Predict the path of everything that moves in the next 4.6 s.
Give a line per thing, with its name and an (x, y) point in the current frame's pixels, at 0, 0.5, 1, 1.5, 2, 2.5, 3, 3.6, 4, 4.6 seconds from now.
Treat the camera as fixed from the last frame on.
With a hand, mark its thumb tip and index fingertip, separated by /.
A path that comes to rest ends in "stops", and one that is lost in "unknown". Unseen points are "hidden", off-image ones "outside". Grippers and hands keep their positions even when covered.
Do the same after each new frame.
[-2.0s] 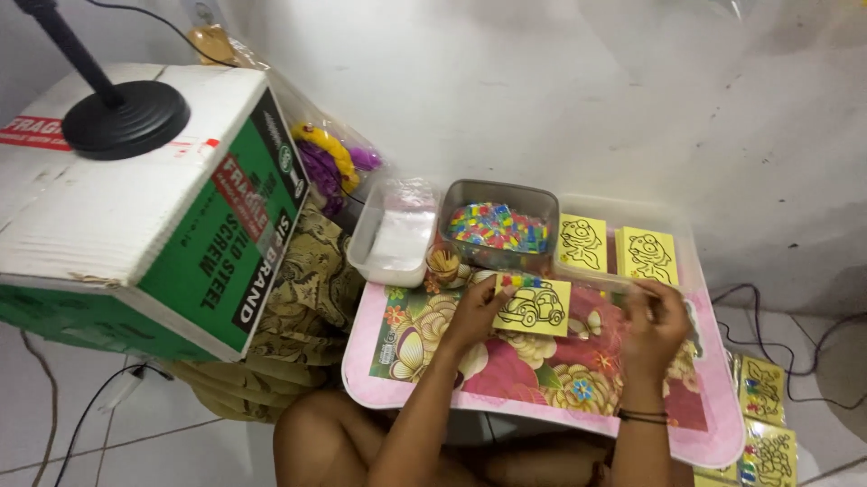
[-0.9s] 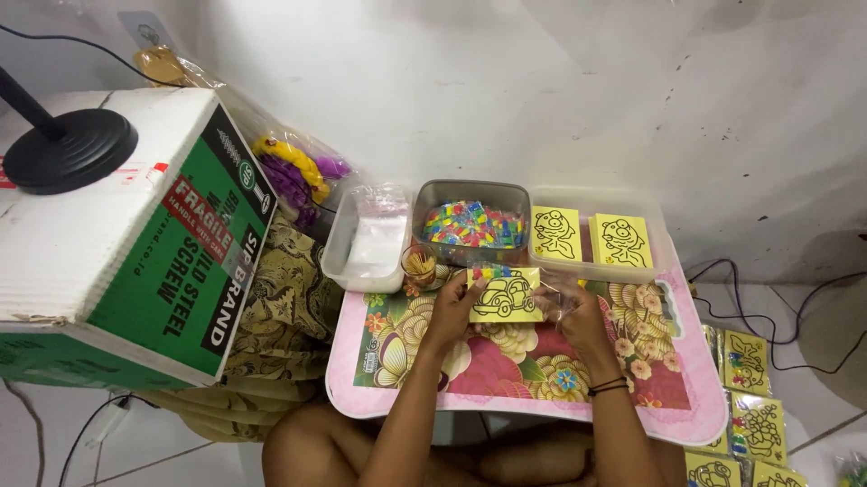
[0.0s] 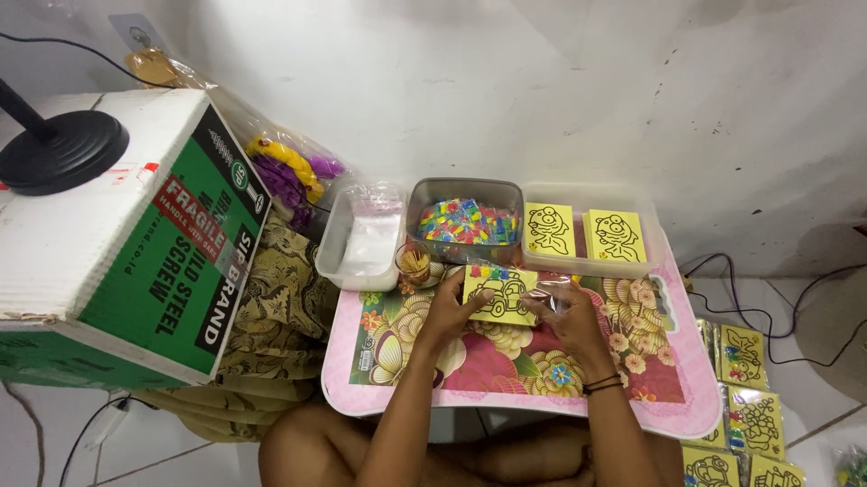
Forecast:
right hand: (519, 305)/(524, 296) (558, 281)/(540, 289) (579, 276)/(524, 290) (581, 276)/(525, 285) (583, 272)/(525, 283) (581, 274)/(527, 285) (575, 272)/(520, 288) (583, 271)/(520, 284) (547, 295)/(545, 287) (527, 312)/(517, 301)

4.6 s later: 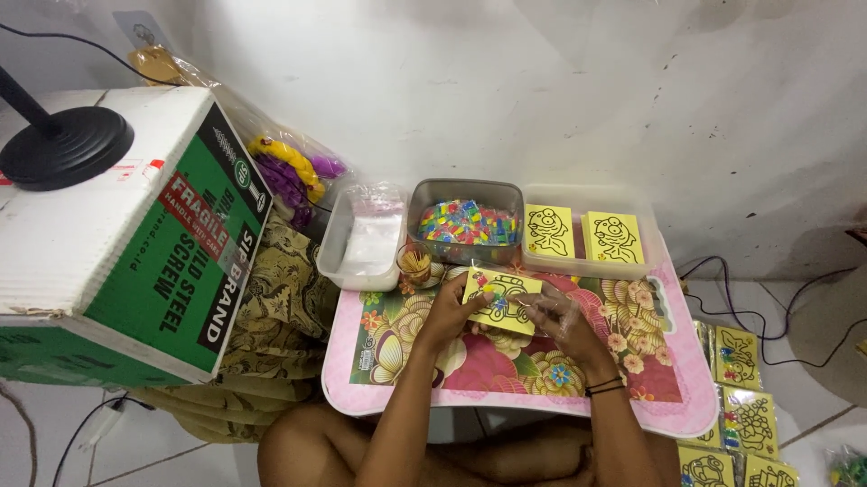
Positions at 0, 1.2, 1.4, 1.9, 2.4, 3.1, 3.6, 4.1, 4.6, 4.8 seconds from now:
yellow car picture card in a clear bag with colored packets: (501, 299) (501, 299) (501, 300) (502, 299) (501, 299) (501, 289) (530, 309) (517, 326) stops
right hand: (527, 314)/(517, 302) (528, 307)/(509, 296) (529, 307)/(513, 291) (528, 306)/(521, 320) (527, 307)/(521, 320) (542, 302)/(566, 265) (566, 283)/(600, 257) (548, 292)/(567, 257) (541, 297)/(558, 263) (540, 297)/(541, 273)

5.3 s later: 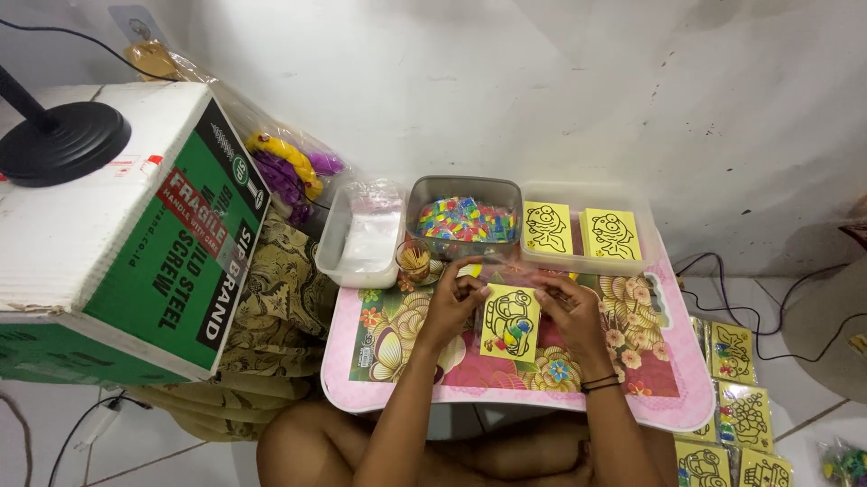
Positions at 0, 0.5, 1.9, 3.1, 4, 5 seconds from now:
left hand: (490, 290)/(480, 259) (484, 285)/(488, 282) (490, 288)/(492, 294) (483, 288)/(472, 303) (499, 313)/(504, 305) (479, 283)/(480, 298)
right hand: (532, 292)/(531, 278) (538, 289)/(535, 293) (540, 289)/(534, 297) (524, 301)/(526, 297) (524, 300)/(528, 293) (530, 310)/(525, 305)

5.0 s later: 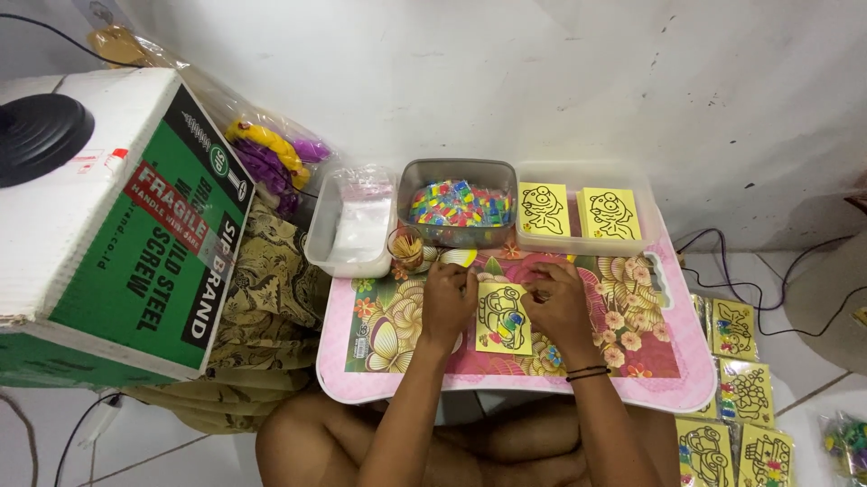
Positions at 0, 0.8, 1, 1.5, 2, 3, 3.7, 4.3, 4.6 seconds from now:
yellow car picture card in a clear bag with colored packets: (504, 318) (505, 319) (505, 319) (508, 320) (504, 316) (521, 304) (636, 350) outside outside
left hand: (475, 271)/(476, 286) (485, 286)/(478, 285) (484, 284)/(477, 285) (493, 293)/(484, 289) (493, 287)/(486, 278) (482, 273)/(481, 273) (479, 276)/(481, 272) stops
right hand: (527, 296)/(523, 291) (528, 293)/(524, 290) (521, 295)/(524, 291) (523, 293)/(523, 287) (526, 292)/(529, 284) (542, 284)/(534, 273) (665, 338)/(654, 327) (840, 481)/(827, 475) outside

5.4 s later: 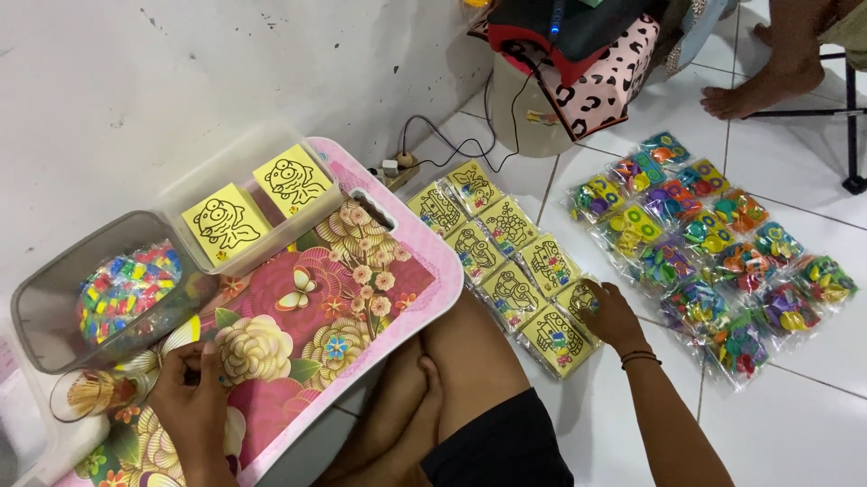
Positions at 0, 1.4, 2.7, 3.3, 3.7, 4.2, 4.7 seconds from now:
empty clear plastic bag: hidden hidden (65, 374) outside (37, 376) (277, 367) (292, 348)
left hand: (209, 348)/(211, 352) (238, 347)/(241, 345) (90, 409)/(94, 401) outside (41, 422)/(38, 405) (243, 396)/(243, 382) (259, 353)/(262, 332)
right hand: (582, 314)/(585, 280) (278, 340)/(273, 300) (294, 337)/(286, 289) (289, 345)/(278, 298) (283, 346)/(283, 305) (286, 329)/(283, 327) (292, 325)/(292, 333)

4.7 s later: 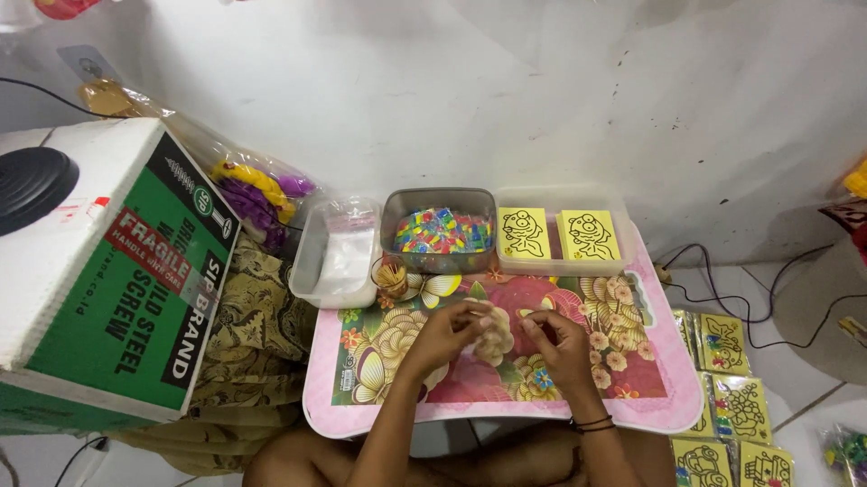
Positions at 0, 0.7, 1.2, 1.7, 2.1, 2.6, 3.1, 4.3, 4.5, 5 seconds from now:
yellow fish picture card: (523, 234) (523, 234) (523, 234) (523, 234) (523, 234) (523, 234) (523, 234) (529, 233) (530, 229) (565, 213)
left hand: (487, 324)/(490, 310) (489, 327)/(482, 326) (487, 327)/(489, 328) (486, 331)/(479, 335) (488, 333)/(482, 332) (485, 329)/(482, 333) (480, 320)/(479, 335) (473, 314)/(479, 326) stops
right hand: (525, 324)/(519, 329) (523, 324)/(519, 320) (538, 311)/(533, 323) (548, 314)/(543, 310) (535, 319)/(527, 325) (560, 314)/(541, 332) (569, 316)/(569, 304) (534, 251)/(555, 256) (539, 245)/(554, 232) (573, 241)/(592, 217)

